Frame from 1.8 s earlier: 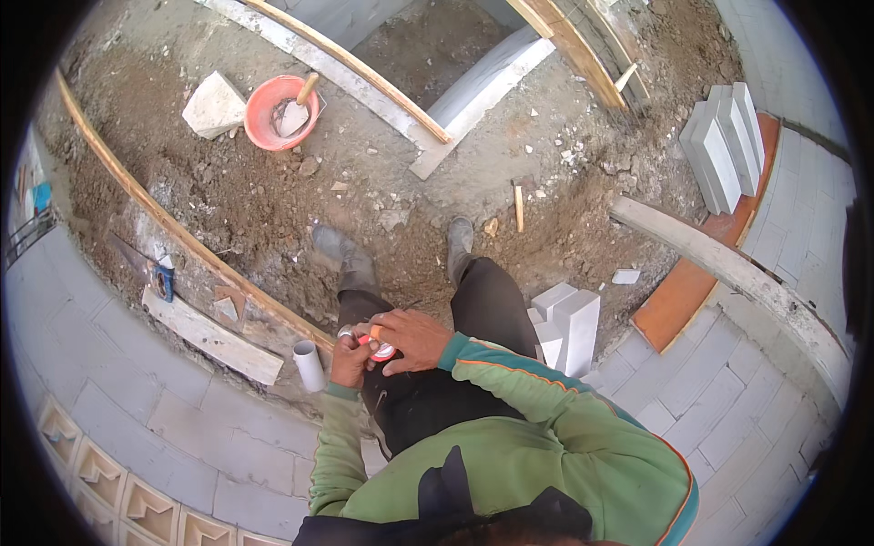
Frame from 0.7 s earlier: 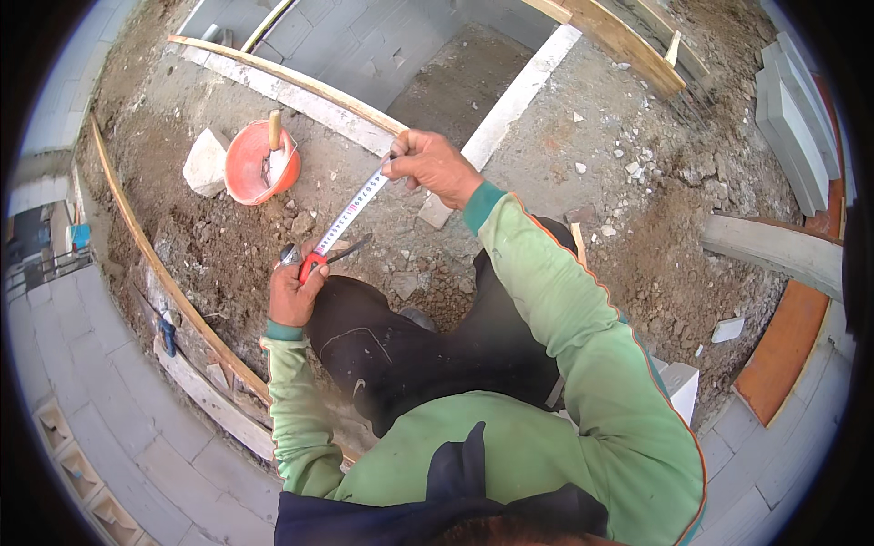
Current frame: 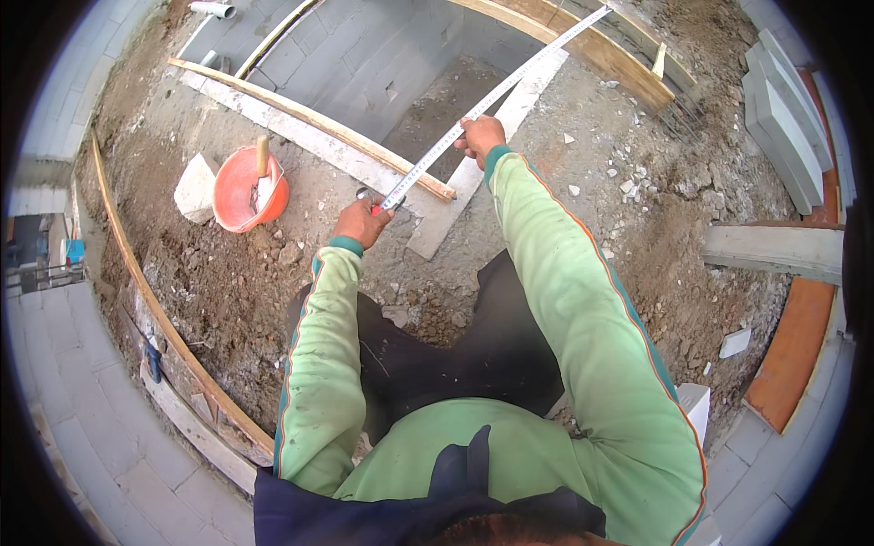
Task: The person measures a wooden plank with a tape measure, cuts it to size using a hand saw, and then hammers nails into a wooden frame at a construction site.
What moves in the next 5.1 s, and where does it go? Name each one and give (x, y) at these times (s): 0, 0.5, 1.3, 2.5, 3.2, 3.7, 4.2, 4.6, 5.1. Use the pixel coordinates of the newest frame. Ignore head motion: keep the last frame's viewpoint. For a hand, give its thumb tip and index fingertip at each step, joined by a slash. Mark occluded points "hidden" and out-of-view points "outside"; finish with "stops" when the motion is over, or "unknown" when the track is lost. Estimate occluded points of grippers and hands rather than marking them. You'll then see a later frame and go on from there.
red tape measure: (378, 210) (371, 279) (381, 259) stops
left hand: (389, 211)/(379, 203) (382, 265)/(374, 262) (391, 252)/(379, 256) (396, 260)/(389, 268) (390, 259)/(386, 266) (395, 257)/(388, 265) (398, 254)/(391, 262) (390, 255)/(381, 259) (392, 256)/(387, 263)
right hand: (462, 119)/(460, 125) (447, 163)/(451, 166) (453, 146)/(454, 144) (467, 127)/(475, 118) (456, 133)/(469, 123) stops

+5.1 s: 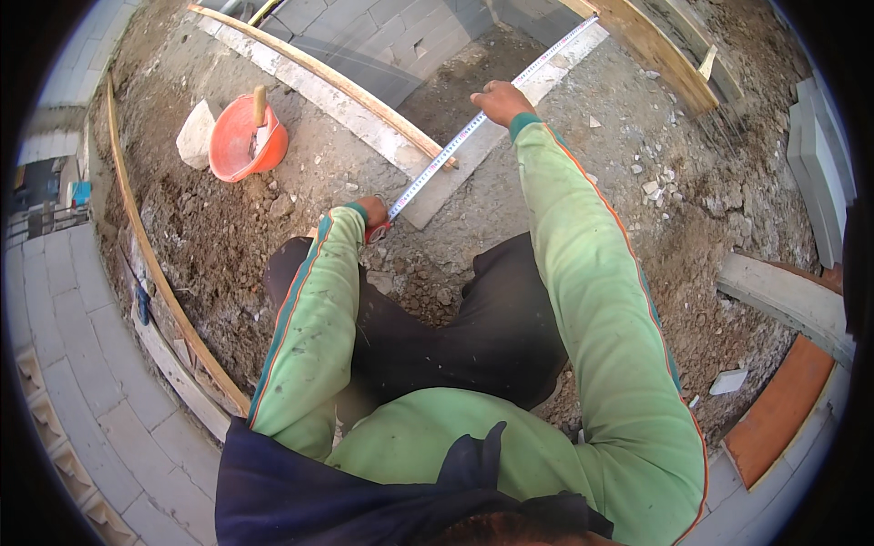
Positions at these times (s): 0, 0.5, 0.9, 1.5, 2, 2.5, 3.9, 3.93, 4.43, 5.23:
red tape measure: (377, 229) (377, 230) (341, 187) (312, 410) (336, 433) (365, 433) (264, 452) (267, 454) (227, 409) (225, 386)
long narrow wooden plank: (143, 259) (143, 259) (143, 259) (143, 259) (143, 259) (221, 350) (233, 486) (233, 487) (196, 431) (192, 376)
left hand: (385, 223)/(380, 229) (380, 230)/(380, 227) (308, 218)/(311, 216) (326, 395)/(336, 404) (332, 429)/(344, 426) (358, 433)/(369, 427) (376, 518)/(377, 508) (378, 520)/(378, 510) (370, 504)/(376, 498) (271, 417)/(269, 428)
right hand: (473, 97)/(486, 92) (498, 80)/(527, 89) (499, 33)/(488, 31) (252, 275)/(252, 273) (219, 336)/(220, 327) (229, 352)/(230, 336) (268, 449)/(264, 460) (270, 452)/(266, 463) (236, 400)/(232, 409) (234, 377)/(230, 387)

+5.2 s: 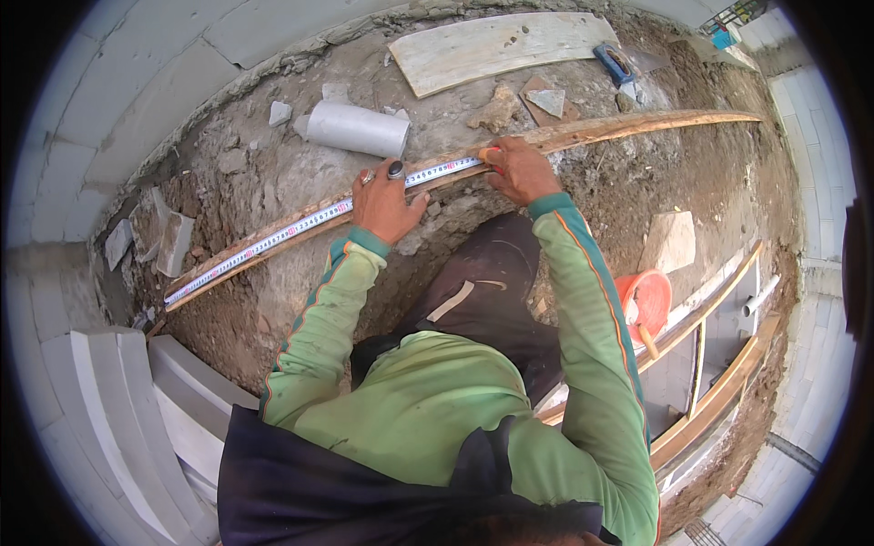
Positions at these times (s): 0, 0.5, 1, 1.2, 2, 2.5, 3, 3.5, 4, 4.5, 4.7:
red tape measure: (490, 157) (485, 155) (489, 135) (487, 132) (579, 245) (588, 322) (647, 345) (644, 318) hidden hidden hidden
long narrow wooden plank: (539, 142) (540, 142) (548, 139) (547, 141) (522, 146) (516, 146) (533, 145) (517, 135) (552, 146) (511, 164) (516, 158)
hand saw with blue handle: (630, 60) (630, 60) (630, 60) (630, 60) (630, 60) (630, 60) (630, 60) (630, 60) (630, 60) (630, 60) (609, 62)
left hand: (421, 197)/(402, 170) (414, 189)/(403, 172) (418, 179)/(402, 162) (417, 179)/(402, 166) (328, 196)/(319, 195) (405, 187)/(385, 161) (411, 180)/(383, 168) (371, 176)/(362, 170) (397, 191)/(378, 181) (418, 193)/(397, 181) (416, 193)/(395, 182)
right hand: (491, 177)/(482, 154) (485, 176)/(478, 154) (486, 150)/(474, 137) (490, 146)/(475, 135) (559, 256)/(573, 222) (572, 324)/(610, 308) (650, 333)/(662, 343) (643, 305)/(651, 318) (613, 102)/(623, 95) (609, 87)/(620, 79) (601, 81)/(607, 84)

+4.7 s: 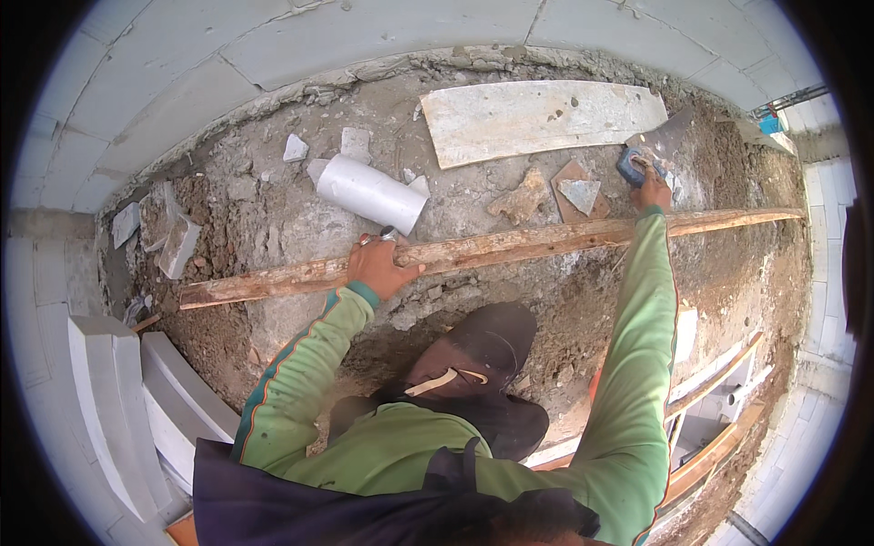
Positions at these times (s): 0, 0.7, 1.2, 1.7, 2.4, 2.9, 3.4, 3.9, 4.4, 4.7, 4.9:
long narrow wooden plank: (533, 243) (545, 230) (555, 228) (559, 198) (571, 168) (578, 177) (577, 172) (558, 171) stops
short white PVC pipe: (371, 194) (371, 194) (414, 186) (533, 362) (484, 194) (478, 200) stops
hand saw with blue handle: (655, 150) (662, 167) (662, 167) (662, 167) (662, 167) (662, 167) (665, 173) (627, 254) (619, 394) (528, 377) (509, 378)
left hand: (421, 269)/(403, 250) (423, 260)/(399, 239) (425, 249)/(399, 226) (422, 212)/(396, 195) (449, 174)/(424, 150) (447, 182)/(421, 156) (435, 176)/(414, 150) (452, 175)/(427, 151) (461, 181)/(427, 159) (451, 180)/(414, 166) (450, 178)/(413, 164)
right hand: (641, 170)/(646, 172) (438, 184)/(448, 161) (454, 184)/(471, 165) (555, 389)/(567, 377) (506, 231)/(509, 221) (605, 209)/(624, 205) (612, 200)/(630, 194) (618, 305)/(622, 305) (565, 434)/(580, 430) (494, 383)/(512, 376) (470, 385)/(487, 378)

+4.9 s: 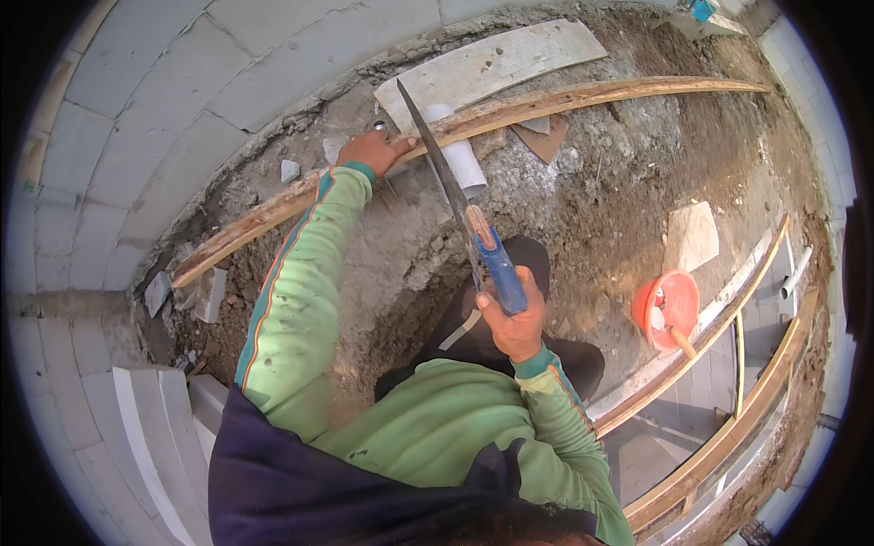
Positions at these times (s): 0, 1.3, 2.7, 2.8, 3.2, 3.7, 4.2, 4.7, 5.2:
long narrow wooden plank: (513, 111) (508, 111) (491, 112) (501, 111) (491, 110) (490, 108) (494, 107) (495, 106) (499, 101)
hand saw with blue handle: (467, 212) (405, 167) (399, 211) (434, 239) (406, 214) (407, 216) (429, 226) (424, 226) (431, 230)
left hand: (413, 142)/(384, 147) (417, 150)/(391, 149) (390, 160)/(388, 155) (396, 159)/(393, 153) (392, 159)/(390, 154) (391, 156)/(389, 150) (394, 155)/(394, 149) stops
right hand: (481, 296)/(496, 287) (464, 263)/(474, 252) (484, 299)/(495, 287) (501, 332)/(513, 318) (498, 297)/(507, 281) (505, 302)/(519, 263) (515, 317)/(533, 276) (513, 311)/(526, 281) (514, 329)/(536, 283)

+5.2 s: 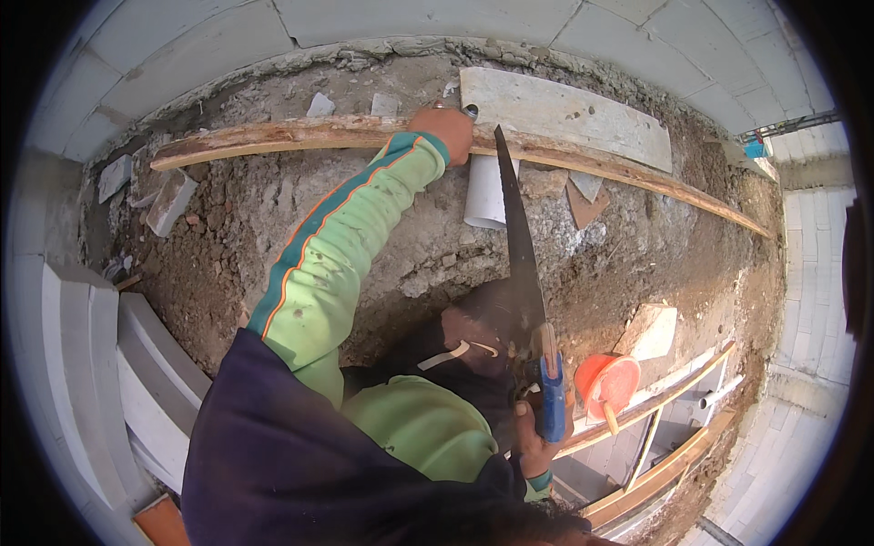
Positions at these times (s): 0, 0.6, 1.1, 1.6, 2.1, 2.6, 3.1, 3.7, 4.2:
hand saw with blue handle: (530, 293) (530, 235) (533, 242) (535, 225) (523, 184) (515, 161) (544, 274) (527, 195) (528, 162)
right hand: (519, 383)/(551, 347) (531, 315)/(549, 294) (533, 315)/(550, 294) (532, 305)/(547, 288) (531, 275)/(544, 260) (531, 255)/(543, 241) (544, 374)/(559, 365) (527, 285)/(540, 276) (538, 246)/(549, 232)

